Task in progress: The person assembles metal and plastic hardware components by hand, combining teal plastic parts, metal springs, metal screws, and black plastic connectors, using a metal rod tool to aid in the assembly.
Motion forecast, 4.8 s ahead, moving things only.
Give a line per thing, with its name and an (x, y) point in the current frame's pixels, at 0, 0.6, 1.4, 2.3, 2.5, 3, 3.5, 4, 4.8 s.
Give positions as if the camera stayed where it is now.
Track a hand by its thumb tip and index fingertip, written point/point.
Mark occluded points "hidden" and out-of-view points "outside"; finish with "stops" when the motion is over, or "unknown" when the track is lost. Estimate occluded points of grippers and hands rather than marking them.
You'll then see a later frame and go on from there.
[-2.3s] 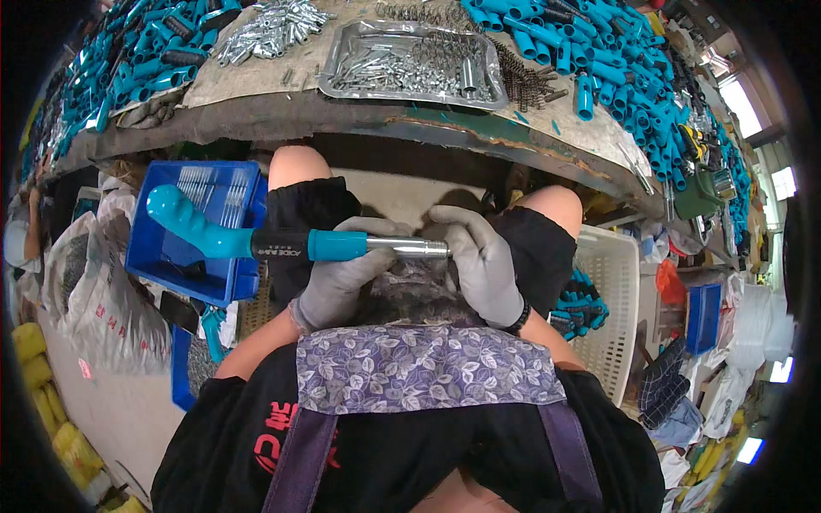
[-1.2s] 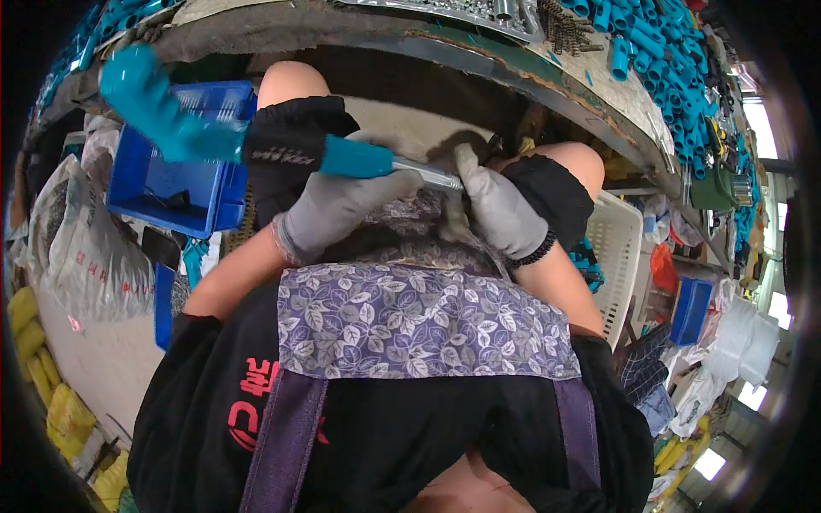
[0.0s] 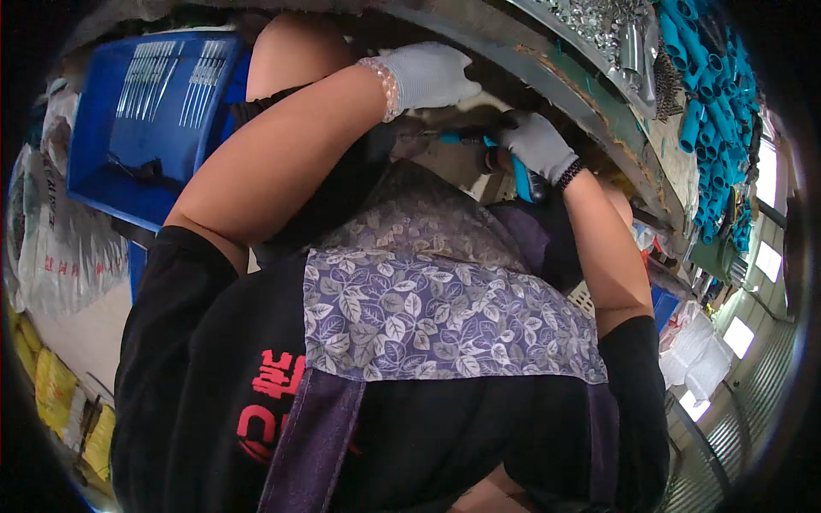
assembled teal and black pistol-grip tool: (485, 136) hidden hidden (596, 311) (580, 270) hidden hidden hidden hidden
left hand: (481, 93)/(454, 73) (466, 109)/(461, 103) (454, 104)/(455, 100) (577, 169)/(552, 149) (513, 179)/(496, 172) (479, 179)/(479, 169) (485, 184)/(508, 150) unknown
right hand: (504, 146)/(498, 129) (444, 149)/(443, 136) (414, 147)/(419, 131) (571, 340)/(576, 335) (568, 304)/(574, 300) (581, 267)/(589, 256) unknown

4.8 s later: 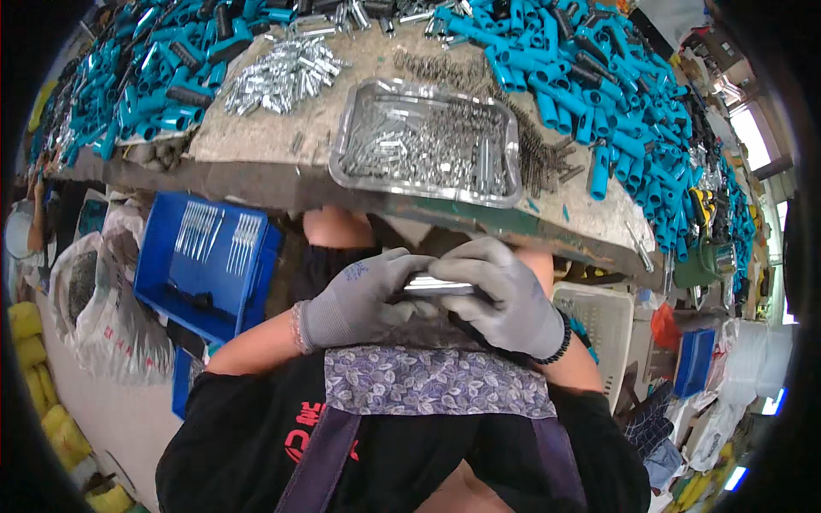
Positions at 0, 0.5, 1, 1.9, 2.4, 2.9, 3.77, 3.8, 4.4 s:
shiny metal tube: (439, 286) (374, 286) (359, 249) hidden hidden (331, 276) (372, 323) (373, 323) (401, 317)
thin metal rod: hidden hidden hidden hidden (220, 240) (373, 290) (440, 287) (441, 286) (461, 297)
small wire spring: hidden hidden hidden hidden hidden hidden (410, 303) (411, 302) (435, 305)
left hand: (424, 312)/(440, 257) (384, 255)/(397, 269) (339, 262)/(346, 261) (223, 243)/(227, 238) (229, 252)/(225, 245) (328, 305)/(338, 281) (375, 329)/(387, 308) (374, 331)/(390, 310) (387, 328)/(387, 320)
right hand: (447, 308)/(441, 272) (469, 172)/(474, 156) (490, 137)/(495, 117) (416, 264)/(413, 234) (388, 282)/(380, 267) (379, 293)/(377, 277) (462, 282)/(466, 280) (462, 281)/(466, 280) (444, 302)/(450, 295)

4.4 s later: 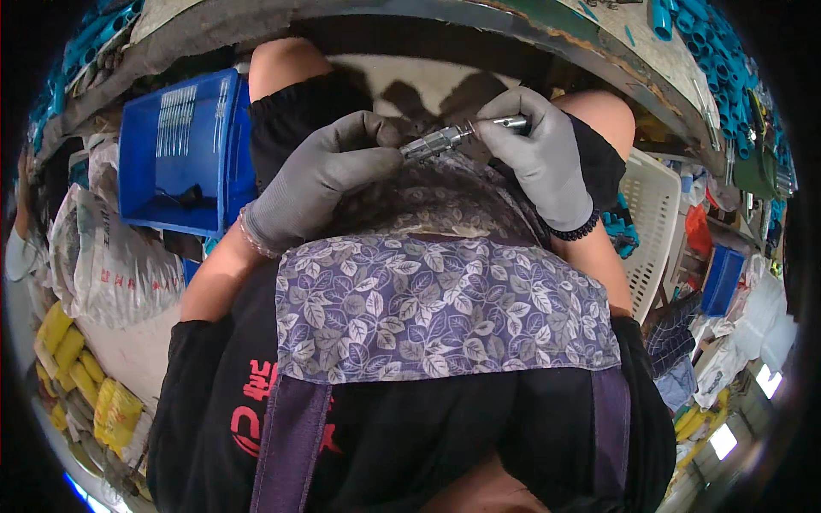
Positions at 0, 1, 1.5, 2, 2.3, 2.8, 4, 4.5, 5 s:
teal plastic barrel sleeve: (661, 17) (661, 17) (662, 26) (499, 109) (446, 147) (409, 168) (374, 127) (379, 146) (391, 147)
shiny metal tube: (417, 149) (436, 139) (413, 124) (351, 169) (364, 170) hidden hidden hidden hidden
thin metal rod: (503, 123) (474, 129) (458, 93) (428, 127) hidden hidden hidden hidden hidden
left hand: (397, 165)/(397, 155) (399, 158)/(399, 146) (391, 132)/(394, 126) (370, 138)/(364, 144) (382, 140)/(395, 128) (388, 136)/(406, 121) (351, 118)/(382, 120) (366, 143)/(393, 134) (376, 153)/(399, 139)
right hand: (480, 129)/(486, 123) (487, 122)/(479, 117) outside (530, 87)/(522, 74) (458, 137)/(460, 121) (422, 153)/(424, 135) (386, 100)/(384, 89) (395, 141)/(389, 124) (398, 150)/(393, 124)

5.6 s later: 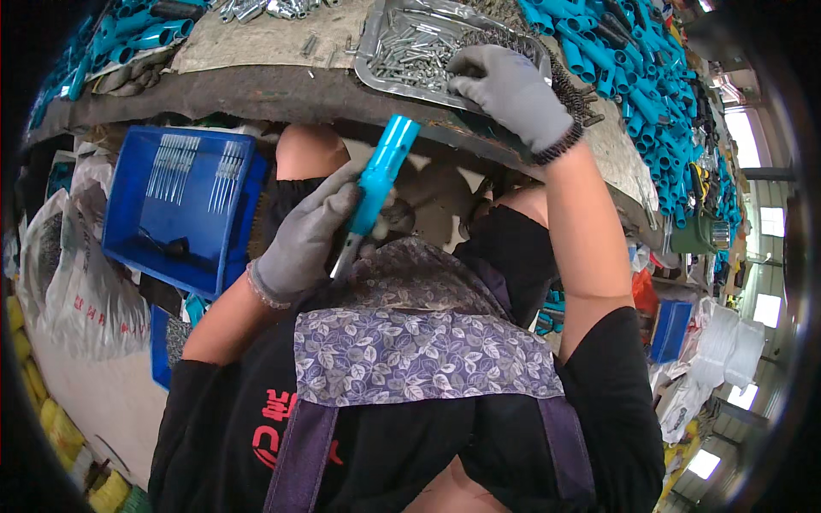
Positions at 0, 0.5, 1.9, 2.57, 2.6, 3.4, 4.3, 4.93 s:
teal plastic barrel sleeve: (382, 174) (391, 152) (373, 145) (337, 128) (331, 125) (309, 177) (462, 210) (464, 205)
shiny metal tube: (346, 255) (363, 245) (351, 249) (348, 230) (350, 227) hidden hidden hidden
black grip sleeve: hidden hidden hidden hidden hidden outside (480, 186) (479, 183)
left hand: (354, 186)/(375, 154) (366, 142)/(399, 132) (335, 126)/(402, 135) (321, 124)/(382, 153) (313, 115)/(374, 141) (278, 172)/(336, 182) (481, 190)/(474, 212) (481, 189)/(472, 199)
right hand: (457, 82)/(458, 67) (443, 136)/(445, 128) (421, 146)/(412, 132) (371, 210)/(352, 233) (358, 230)/(342, 255) outside (570, 131)/(574, 106) (580, 127)/(578, 108)

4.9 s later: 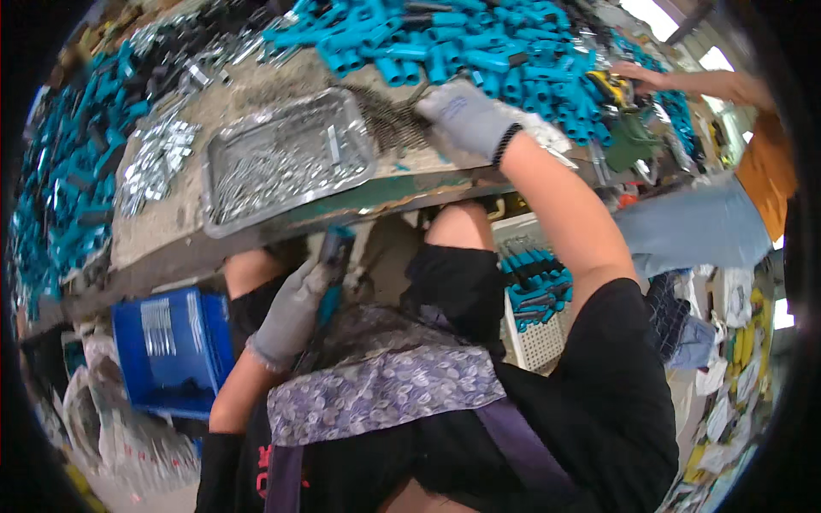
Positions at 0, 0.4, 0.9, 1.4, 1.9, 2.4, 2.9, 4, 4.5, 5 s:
teal plastic barrel sleeve: (332, 280) (319, 273) (320, 286) (274, 264) (286, 324) (316, 376) (300, 341) (279, 342) (332, 333) (215, 332)
black grip sleeve: (336, 254) (323, 254) (334, 276) (278, 255) (298, 311) (332, 359) (315, 324) (287, 334) (345, 319) (219, 316)
dark coil spring: hidden (437, 103) (366, 255) (285, 223) (330, 282) hidden hidden hidden hidden hidden
teal pistol-grip handle: hidden hidden hidden (495, 50) (380, 242) (366, 348) (371, 281) (320, 289) (384, 279) (230, 259)
left hand: (327, 264)/(347, 266) (320, 271)/(331, 258) (342, 300)/(330, 263) (276, 275)/(286, 259) (304, 338)/(300, 296) (314, 387)/(340, 373) (322, 348)/(315, 330) (318, 353)/(314, 287) (340, 337)/(335, 294) (227, 326)/(201, 289)
right hand: (437, 128)/(425, 113) (436, 118)/(431, 106) (363, 273)/(363, 251) (500, 62)/(501, 37) (383, 273)/(362, 234) (376, 341)/(353, 345) (369, 308)/(347, 247) (382, 285)/(337, 274) (324, 222)/(314, 195) (241, 285)/(244, 240)

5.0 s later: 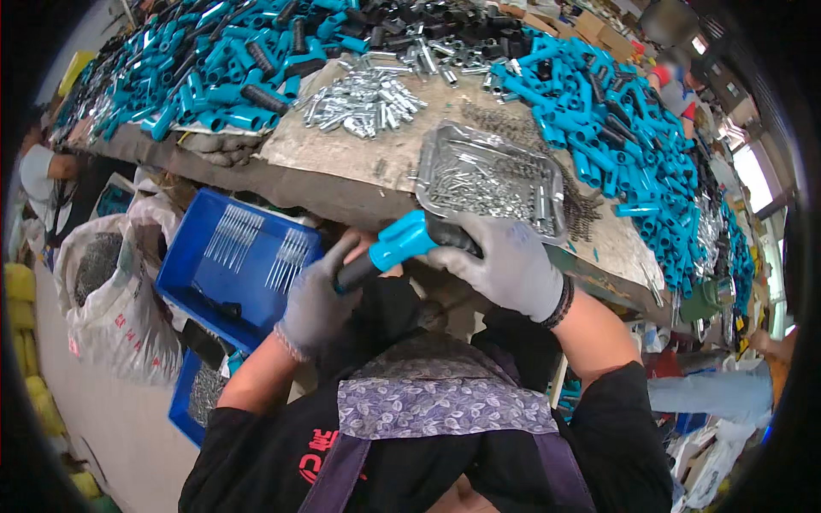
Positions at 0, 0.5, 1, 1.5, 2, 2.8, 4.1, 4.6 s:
teal plastic barrel sleeve: (343, 283) (269, 258) (325, 272) (398, 321) (409, 342) (409, 342) (409, 328) (466, 304)
shiny metal tube: hidden (330, 247) (376, 263) (449, 331) (472, 349) (468, 351) (466, 340) hidden
black grip sleeve: (358, 272) (240, 268) (295, 277) (368, 320) (376, 339) (371, 337) (381, 322) (484, 307)
teal pistol-grip handle: (421, 235) (180, 290) (224, 297) (298, 320) (292, 346) (278, 340) (314, 309) (541, 327)
short metal nozzle tip: hidden hidden (514, 178) (505, 356) (496, 349) (494, 355) (502, 349) hidden
left hand: (357, 285)/(358, 239) (273, 247)/(302, 223) (325, 259)/(360, 244) (417, 318)/(446, 307) (461, 355)/(474, 331) (461, 356)/(466, 335) (457, 338)/(464, 322) (466, 314)/(470, 301)
right hand: (439, 264)/(453, 229) (398, 105)/(409, 93) (518, 194)/(507, 172) (496, 364)/(507, 347) (505, 347)/(486, 343) (498, 349)/(485, 360) (503, 346)/(508, 315) (581, 343)/(561, 308)

